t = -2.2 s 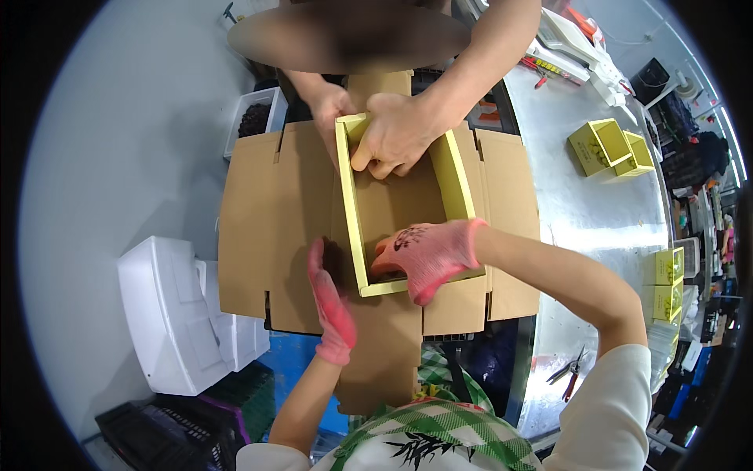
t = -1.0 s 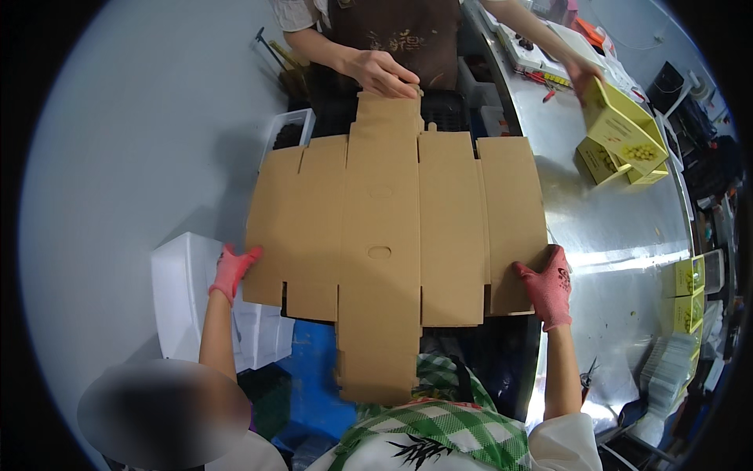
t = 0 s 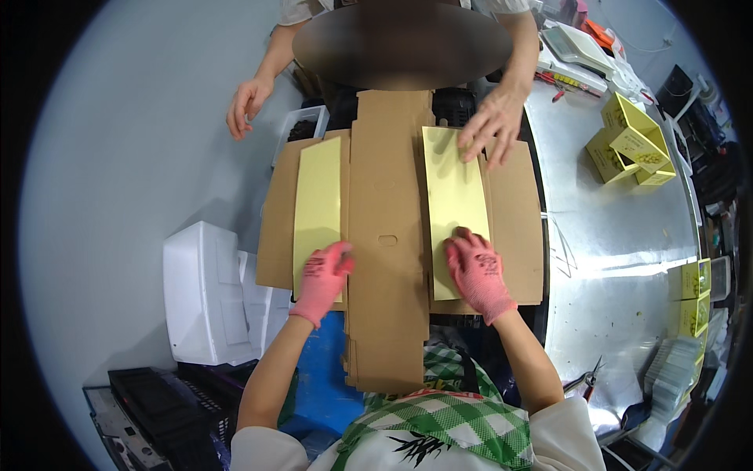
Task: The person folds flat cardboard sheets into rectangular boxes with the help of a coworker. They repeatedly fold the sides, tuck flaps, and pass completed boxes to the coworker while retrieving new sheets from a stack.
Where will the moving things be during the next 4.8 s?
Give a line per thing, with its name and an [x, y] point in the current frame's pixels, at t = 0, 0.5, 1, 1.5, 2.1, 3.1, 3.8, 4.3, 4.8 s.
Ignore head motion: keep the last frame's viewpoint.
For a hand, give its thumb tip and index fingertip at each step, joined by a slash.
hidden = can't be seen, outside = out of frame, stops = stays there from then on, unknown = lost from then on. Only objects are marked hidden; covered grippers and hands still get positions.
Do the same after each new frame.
yellow and brown cardboard box blank: [389, 221] [385, 226] [394, 231] [397, 227] [415, 209] [409, 190] [416, 172] [424, 166] [407, 172]
left hand: [347, 273]/[343, 244] [328, 259]/[295, 256] [381, 293]/[394, 251] [373, 273]/[372, 237] [429, 261]/[410, 236] [419, 264]/[407, 236] [427, 304]/[441, 269] [420, 295]/[448, 289] [411, 289]/[424, 280]
right hand: [446, 256]/[451, 235] [463, 276]/[488, 251] [436, 258]/[443, 218] [440, 298]/[445, 269] [472, 314]/[453, 293] [472, 267]/[444, 205] [439, 273]/[465, 215] [438, 263]/[458, 214] [502, 214]/[489, 202]

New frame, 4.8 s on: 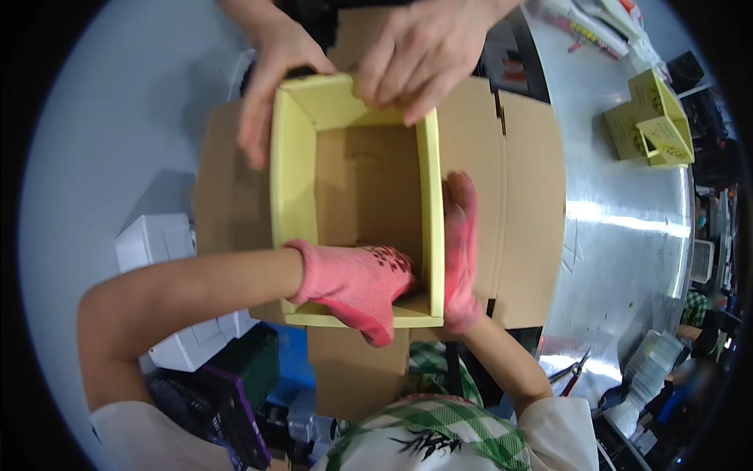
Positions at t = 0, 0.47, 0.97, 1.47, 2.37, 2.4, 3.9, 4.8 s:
yellow and brown cardboard box blank: [359, 203] [402, 191] [416, 198] [403, 182] [697, 118] stops
yellow and brown cardboard box blank: [494, 206] [494, 206] [494, 206] [494, 206] [364, 213] [361, 217] [360, 224] [375, 221]
left hand: [375, 336]/[393, 307] [297, 307]/[272, 253] [292, 275]/[311, 219] [280, 229]/[280, 204] [213, 242]/[201, 236] [211, 247]/[198, 239] [274, 272]/[246, 239] [273, 272]/[239, 243]
right hand: [507, 220]/[485, 187] [360, 351]/[354, 273] [385, 338]/[346, 291] [371, 316]/[354, 292] [523, 264]/[553, 246] [526, 264]/[557, 245] [289, 272]/[311, 232] [284, 229]/[295, 239]

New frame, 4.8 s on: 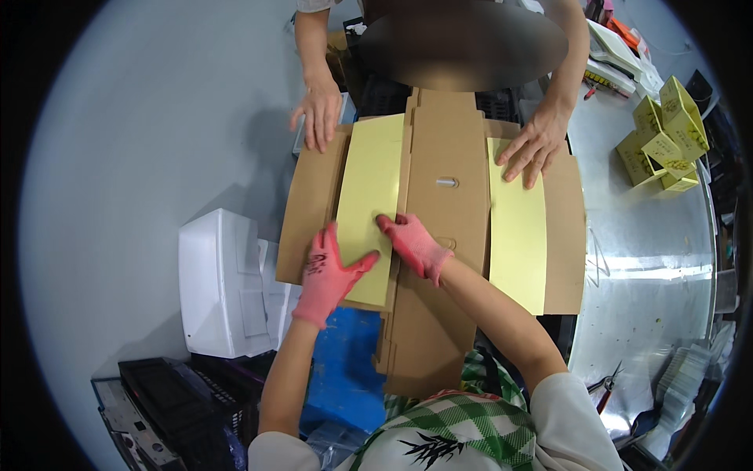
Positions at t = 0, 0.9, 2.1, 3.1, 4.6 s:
yellow and brown cardboard box blank: [447, 214] [459, 232] [460, 199] [476, 198] [455, 223]
left hand: [359, 252]/[334, 225] [374, 329]/[403, 287] [460, 274]/[438, 245] [446, 292]/[453, 244] [471, 314]/[486, 297]
right hand: [375, 218]/[378, 233] [530, 306]/[516, 273] [480, 349]/[458, 340] [507, 293]/[497, 265] [557, 239]/[556, 205]

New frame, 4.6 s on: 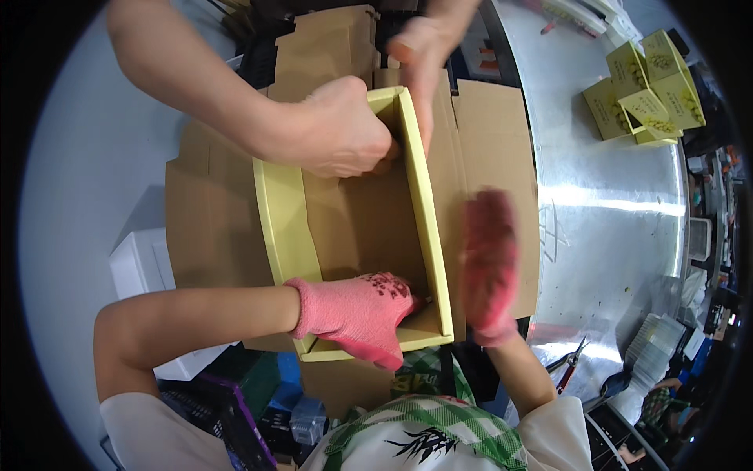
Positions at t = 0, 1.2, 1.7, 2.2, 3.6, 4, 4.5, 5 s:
yellow and brown cardboard box blank: [356, 221] [329, 239] [359, 220] [370, 220] hidden hidden hidden hidden
yellow and brown cardboard box blank: [471, 177] [471, 177] [471, 177] [471, 177] [297, 238] [296, 229] [303, 237] [318, 244]
left hand: [381, 352]/[408, 312] [351, 376]/[405, 321] [277, 360]/[251, 304] [298, 305]/[311, 255] [206, 286]/[183, 254] [254, 281]/[227, 252] [236, 286]/[188, 238] [274, 378]/[285, 330]
right hand: [500, 257]/[504, 193] [394, 273]/[390, 217] [347, 371]/[342, 302] [369, 367]/[335, 316] [505, 266]/[535, 234] [374, 279]/[387, 244] [421, 263]/[443, 202] [431, 335]/[398, 325]

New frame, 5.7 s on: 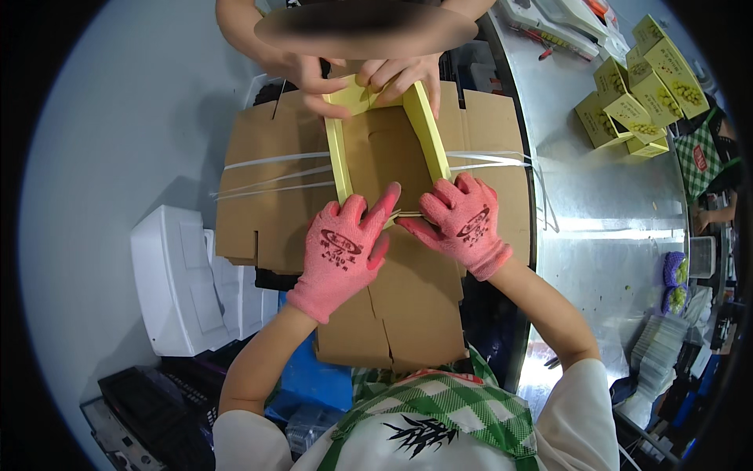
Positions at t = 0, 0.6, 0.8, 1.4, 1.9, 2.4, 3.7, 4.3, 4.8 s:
yellow and brown cardboard box blank: [386, 153] [389, 152] [390, 140] [389, 149] [384, 170] [380, 198] [363, 202] [429, 194] [437, 180]
left hand: [391, 241]/[394, 185] [388, 232]/[374, 209] [392, 230]/[388, 196] [385, 210]/[369, 176] [404, 261]/[408, 225] [409, 293]/[429, 249] [403, 280]/[444, 241] [338, 241]/[335, 201] [336, 212]/[350, 192]
right hand: [408, 224]/[429, 210] [455, 305]/[432, 299] [450, 224]/[448, 197] [434, 211]/[429, 159] [432, 251]/[425, 232] [431, 258]/[445, 180] [448, 174]/[456, 144] [398, 292]/[371, 257] [418, 268]/[368, 250]

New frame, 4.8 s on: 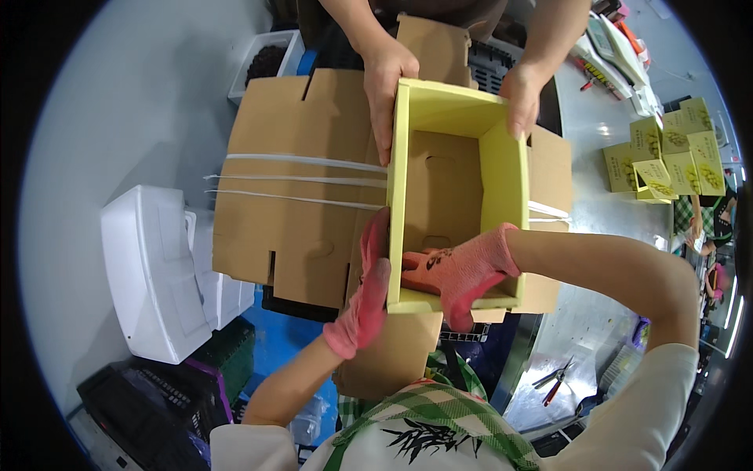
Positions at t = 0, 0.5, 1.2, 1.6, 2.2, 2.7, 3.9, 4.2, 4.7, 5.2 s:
yellow and brown cardboard box blank: [456, 194] [440, 155] [627, 153] stops
yellow and brown cardboard box blank: [335, 194] [335, 194] [335, 194] [335, 194] [335, 194] [335, 194] [335, 194] [335, 194] [335, 194] [388, 215]
bunch of white plastic straps: [324, 185] [324, 185] [324, 185] [423, 217] [221, 358] hidden hidden hidden hidden hidden
single white plastic strap: [324, 161] [324, 161] [324, 161] [324, 161] [324, 161] [410, 191] [225, 238] hidden hidden hidden
red-handled scissors: [554, 380] [554, 380] [554, 380] [554, 380] [541, 358] [534, 317] [518, 310] [570, 336] [559, 370] [559, 370]
left hand: [383, 252]/[387, 216] [352, 219]/[383, 184] [332, 206]/[312, 155] [339, 228]/[337, 211] [140, 338]/[131, 334] [371, 190]/[371, 154] [222, 237]/[217, 227] [182, 283]/[173, 279] [241, 232]/[212, 205] [303, 235]/[281, 212]
right hand: [463, 323]/[399, 284] [511, 243]/[517, 220] [514, 262]/[543, 225] [480, 259]/[492, 248] [522, 354]/[544, 362] [513, 340]/[510, 318] [493, 306]/[507, 292] [556, 336]/[569, 340] [534, 296]/[547, 283] [474, 278]/[484, 255]

